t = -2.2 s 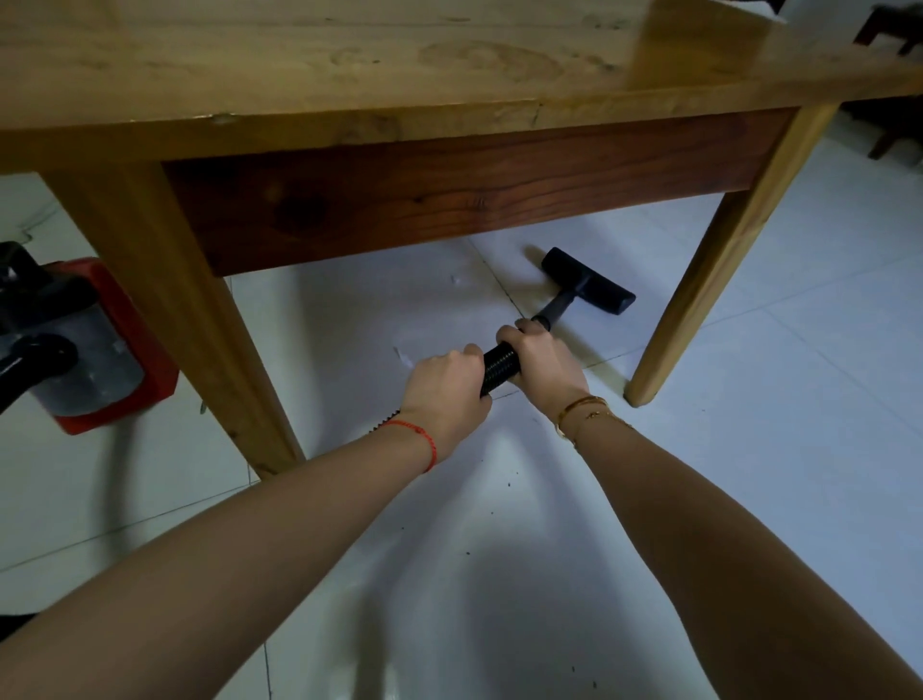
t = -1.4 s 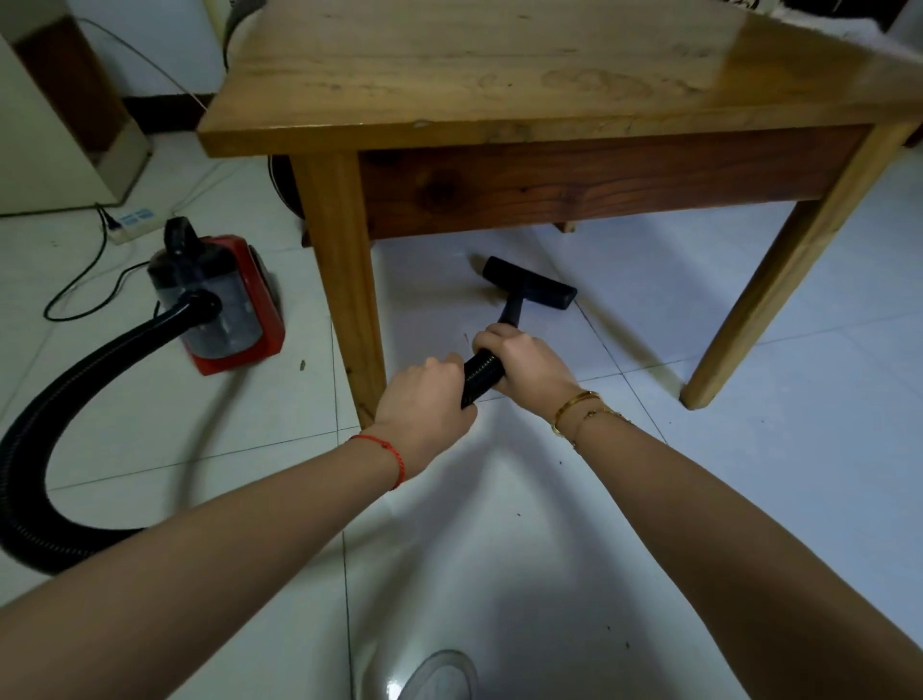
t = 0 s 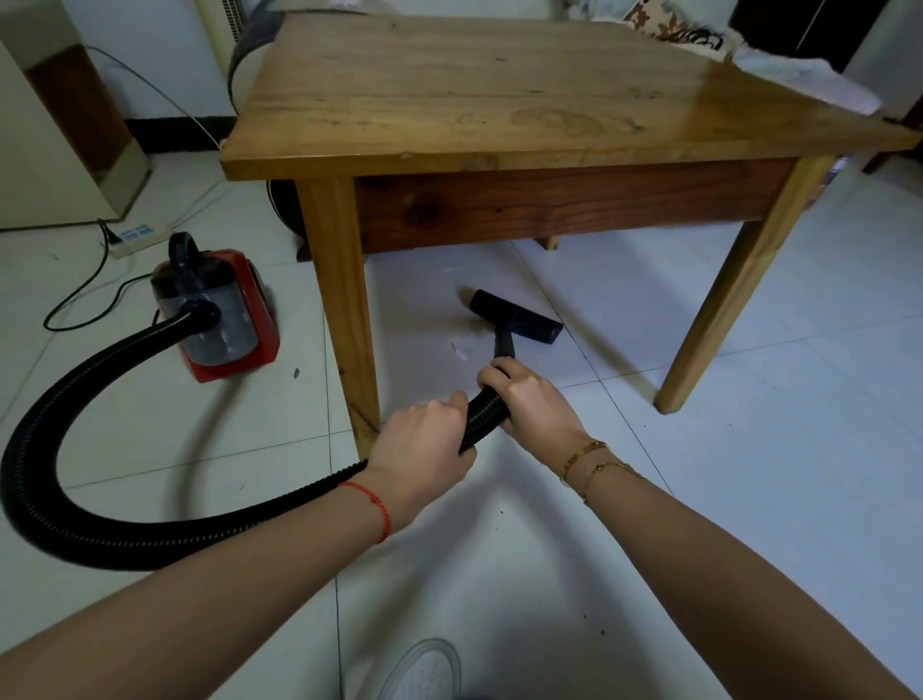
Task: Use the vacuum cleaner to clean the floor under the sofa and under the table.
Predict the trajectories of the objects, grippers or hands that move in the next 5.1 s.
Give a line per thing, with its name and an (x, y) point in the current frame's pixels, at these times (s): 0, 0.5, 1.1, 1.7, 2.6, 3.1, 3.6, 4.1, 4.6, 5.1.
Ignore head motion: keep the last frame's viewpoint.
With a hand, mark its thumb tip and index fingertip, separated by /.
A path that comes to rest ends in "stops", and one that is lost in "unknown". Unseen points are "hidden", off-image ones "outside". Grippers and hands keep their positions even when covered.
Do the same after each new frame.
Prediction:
black vacuum hose with wand and floor nozzle: (486, 411) (460, 445) (459, 444) (482, 404) (521, 415) (509, 412) (397, 648) (377, 561) (430, 416) (461, 374)
left hand: (464, 430)/(457, 415) (435, 469)/(426, 450) (433, 469)/(422, 453) (460, 417)/(453, 402) (499, 423)/(495, 408) (480, 422)/(459, 401) outside (289, 626)/(261, 575) (408, 435)/(378, 423) (445, 385)/(426, 377)
right hand: (500, 405)/(489, 386) (476, 434)/(467, 419) (470, 436)/(467, 419) (492, 399)/(493, 385) (532, 411)/(534, 395) (513, 417)/(518, 407) (426, 626)/(418, 605) (416, 536)/(402, 526) (441, 410)/(432, 405) (461, 371)/(459, 366)

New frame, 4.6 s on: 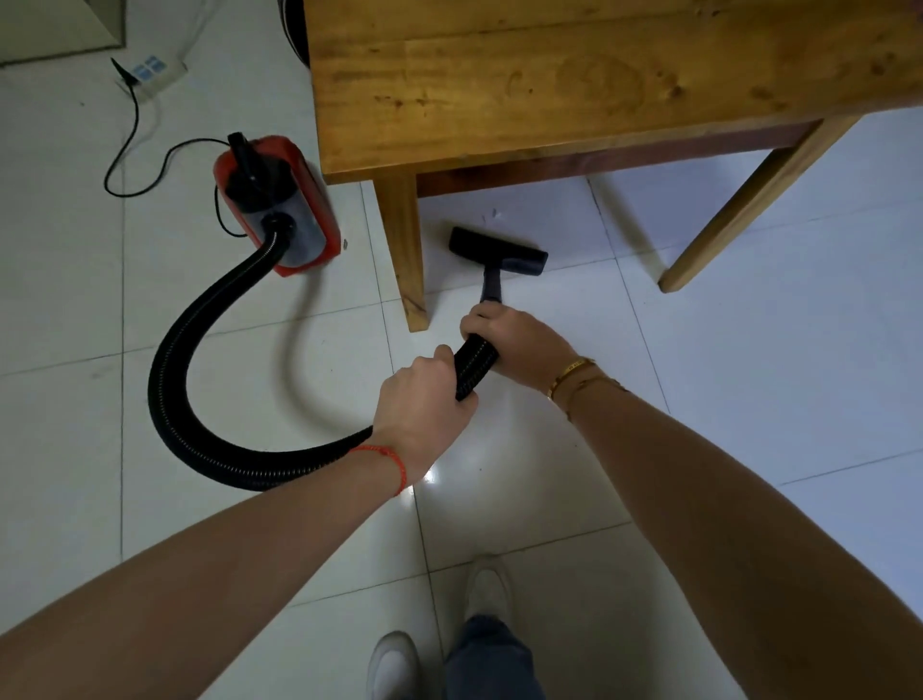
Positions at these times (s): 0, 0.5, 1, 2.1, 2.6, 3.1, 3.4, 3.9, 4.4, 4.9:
black vacuum hose with wand and floor nozzle: (475, 359) (494, 315) (492, 341) (535, 306) (544, 310) (462, 343) (451, 351) (516, 286) (545, 226) (512, 255)
left hand: (464, 381)/(446, 371) (484, 332)/(471, 323) (482, 359)/(468, 349) (515, 318)/(513, 304) (521, 322)/(523, 309) (441, 360)/(438, 350) (435, 369)/(429, 359) (498, 301)/(496, 292) (527, 240)/(524, 230) (500, 269)/(496, 263)
right hand: (481, 347)/(475, 343) (494, 305)/(493, 301) (499, 327)/(501, 323) (538, 302)/(550, 290) (547, 307)/(558, 298) (468, 336)/(474, 323) (458, 342)/(463, 328) (525, 281)/(515, 273) (545, 224)/(543, 221) (518, 251)/(511, 244)

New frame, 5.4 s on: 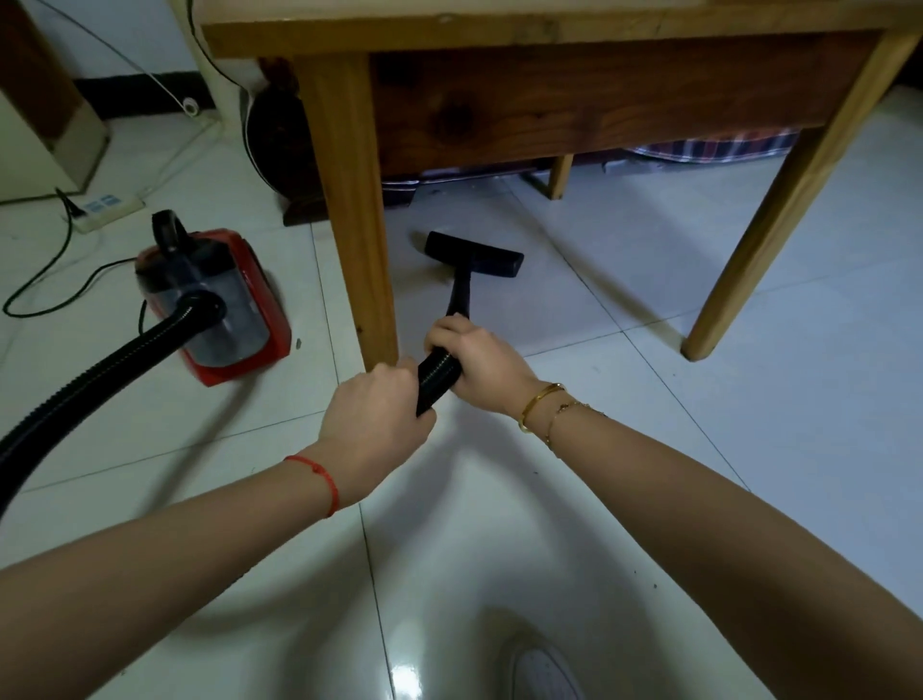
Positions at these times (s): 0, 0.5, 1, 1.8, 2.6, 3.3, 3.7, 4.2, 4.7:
black vacuum hose with wand and floor nozzle: (437, 375) (428, 373) (453, 306) (437, 367) (488, 348) (554, 312) (597, 249) (663, 195) (542, 202)
left hand: (426, 398)/(410, 383) (417, 393)/(400, 379) (444, 319)/(435, 308) (423, 389)/(410, 374) (470, 360)/(463, 348) (546, 309)/(525, 299) (595, 232)/(564, 222) (662, 171)/(632, 164) (525, 150)/(491, 144)
right hand: (445, 368)/(437, 358) (439, 363)/(427, 354) (460, 307)/(450, 299) (443, 362)/(438, 342) (504, 346)/(500, 323) (567, 315)/(556, 286) (607, 264)/(598, 238) (669, 221)/(651, 205) (566, 245)/(553, 230)

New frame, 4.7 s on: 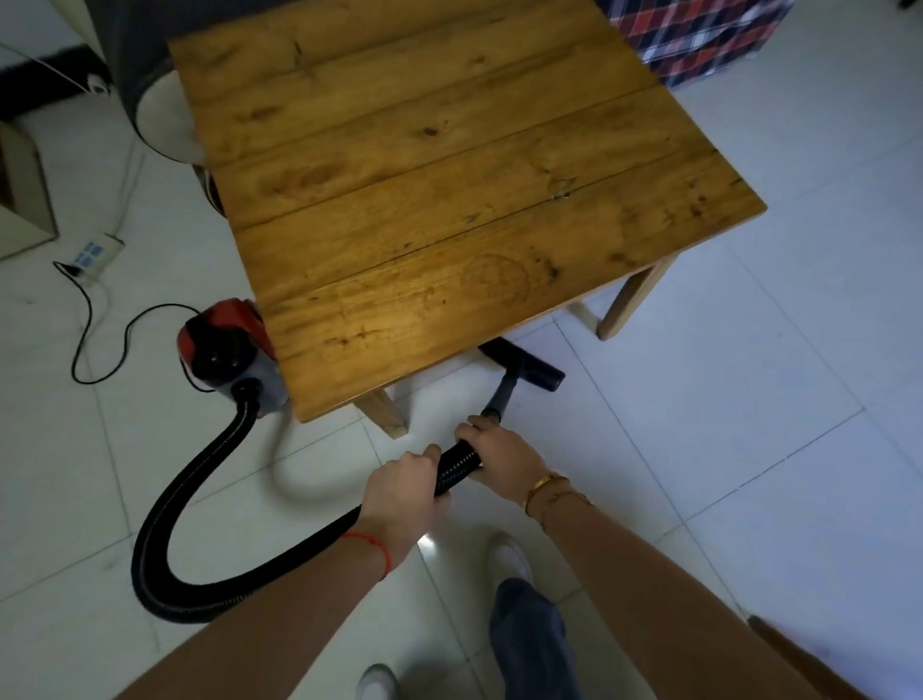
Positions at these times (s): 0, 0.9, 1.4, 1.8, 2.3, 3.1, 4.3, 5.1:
black vacuum hose with wand and floor nozzle: (457, 463) (307, 597) (440, 482) (500, 438) (460, 462) (213, 630) (510, 441) (454, 488)
left hand: (445, 478)/(432, 459) (275, 610)/(287, 575) (418, 488)/(420, 468) (481, 437)/(483, 423) (443, 467)/(445, 449) (180, 642)/(193, 613) (494, 444)/(493, 426) (433, 492)/(435, 475)
right hand: (472, 463)/(467, 445) (322, 593)/(328, 575) (450, 483)/(449, 471) (504, 445)/(506, 426) (466, 468)/(467, 449) (226, 624)/(235, 603) (508, 450)/(513, 432) (457, 493)/(457, 477)

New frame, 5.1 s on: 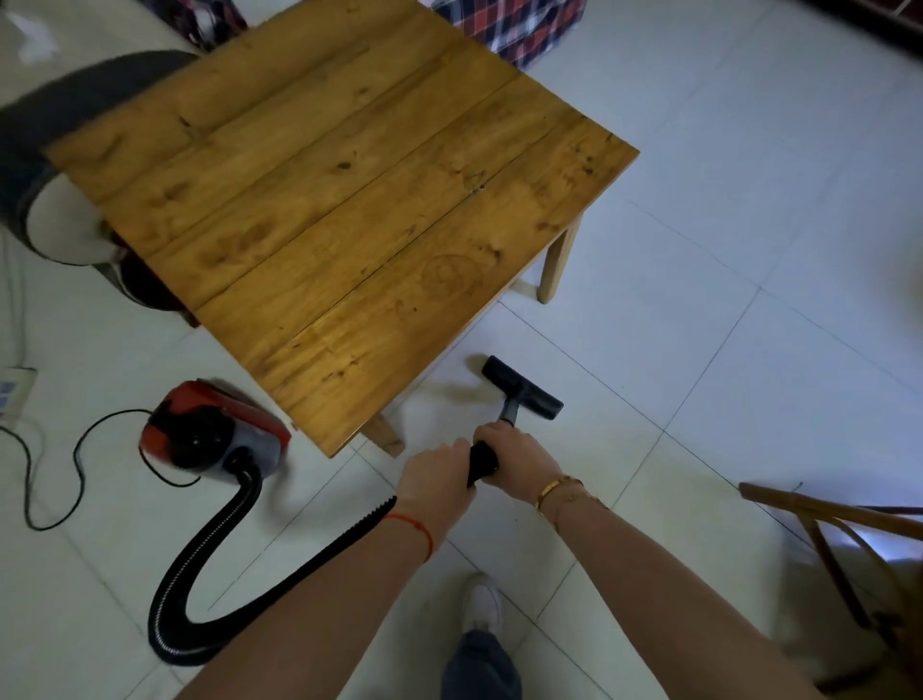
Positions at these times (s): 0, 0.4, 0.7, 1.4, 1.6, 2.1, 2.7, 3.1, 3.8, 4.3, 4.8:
black vacuum hose with wand and floor nozzle: (482, 459) (342, 619) outside outside (63, 684) (72, 526) (60, 469) (79, 436) outside (13, 431) (79, 337)
left hand: (468, 468)/(463, 454) (318, 634)/(320, 614) outside outside outside/(24, 686) (40, 542)/(43, 514) (26, 483)/(25, 470) (57, 451)/(40, 438) outside outside (62, 343)/(46, 335)
right hand: (484, 463)/(479, 450) (351, 623)/(351, 605) outside/(244, 686) outside (90, 675)/(78, 661) (96, 522)/(82, 512) (88, 462)/(75, 455) (107, 442)/(92, 423) outside (41, 431)/(22, 417) (101, 347)/(83, 333)

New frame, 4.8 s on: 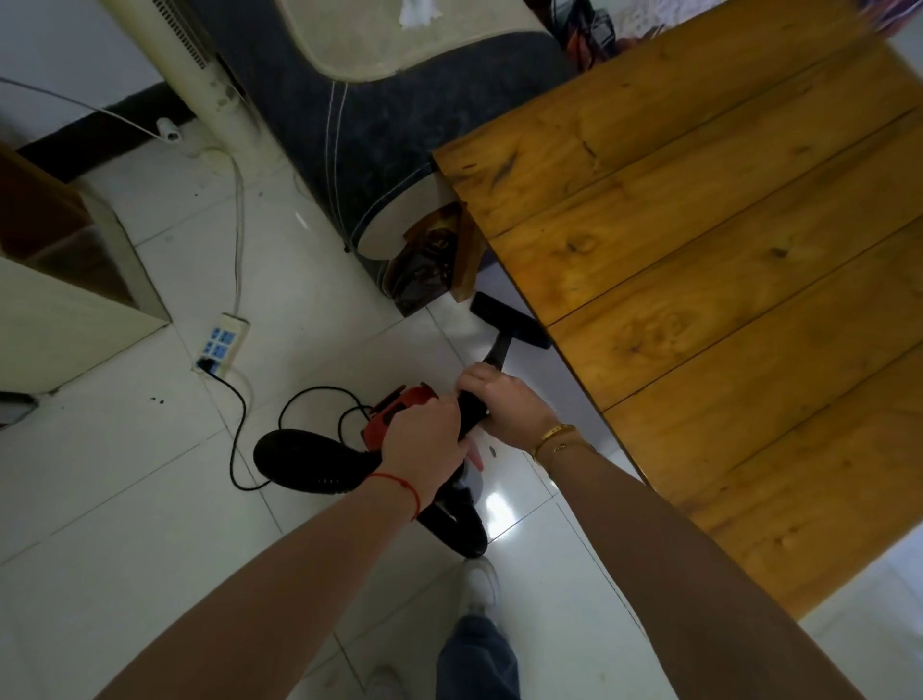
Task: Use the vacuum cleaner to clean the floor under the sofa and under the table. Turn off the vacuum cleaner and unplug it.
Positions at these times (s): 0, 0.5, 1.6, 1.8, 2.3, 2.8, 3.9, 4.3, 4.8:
black vacuum hose with wand and floor nozzle: (470, 408) (478, 442) (451, 682) (463, 698) outside (568, 603) (579, 511) (533, 458) (524, 478)
left hand: (467, 420)/(448, 405) (467, 453)/(456, 433) (420, 675)/(447, 647) (427, 684)/(463, 655) (479, 652)/(495, 642) (444, 515)/(471, 476) (410, 513)/(430, 485) (419, 484)/(444, 465) (409, 464)/(424, 441)
right hand: (479, 418)/(462, 397) (482, 450)/(474, 428) (442, 683)/(457, 654) outside/(477, 686) outside outside (431, 576)/(518, 580) (431, 530)/(511, 543) (458, 523)/(499, 530)

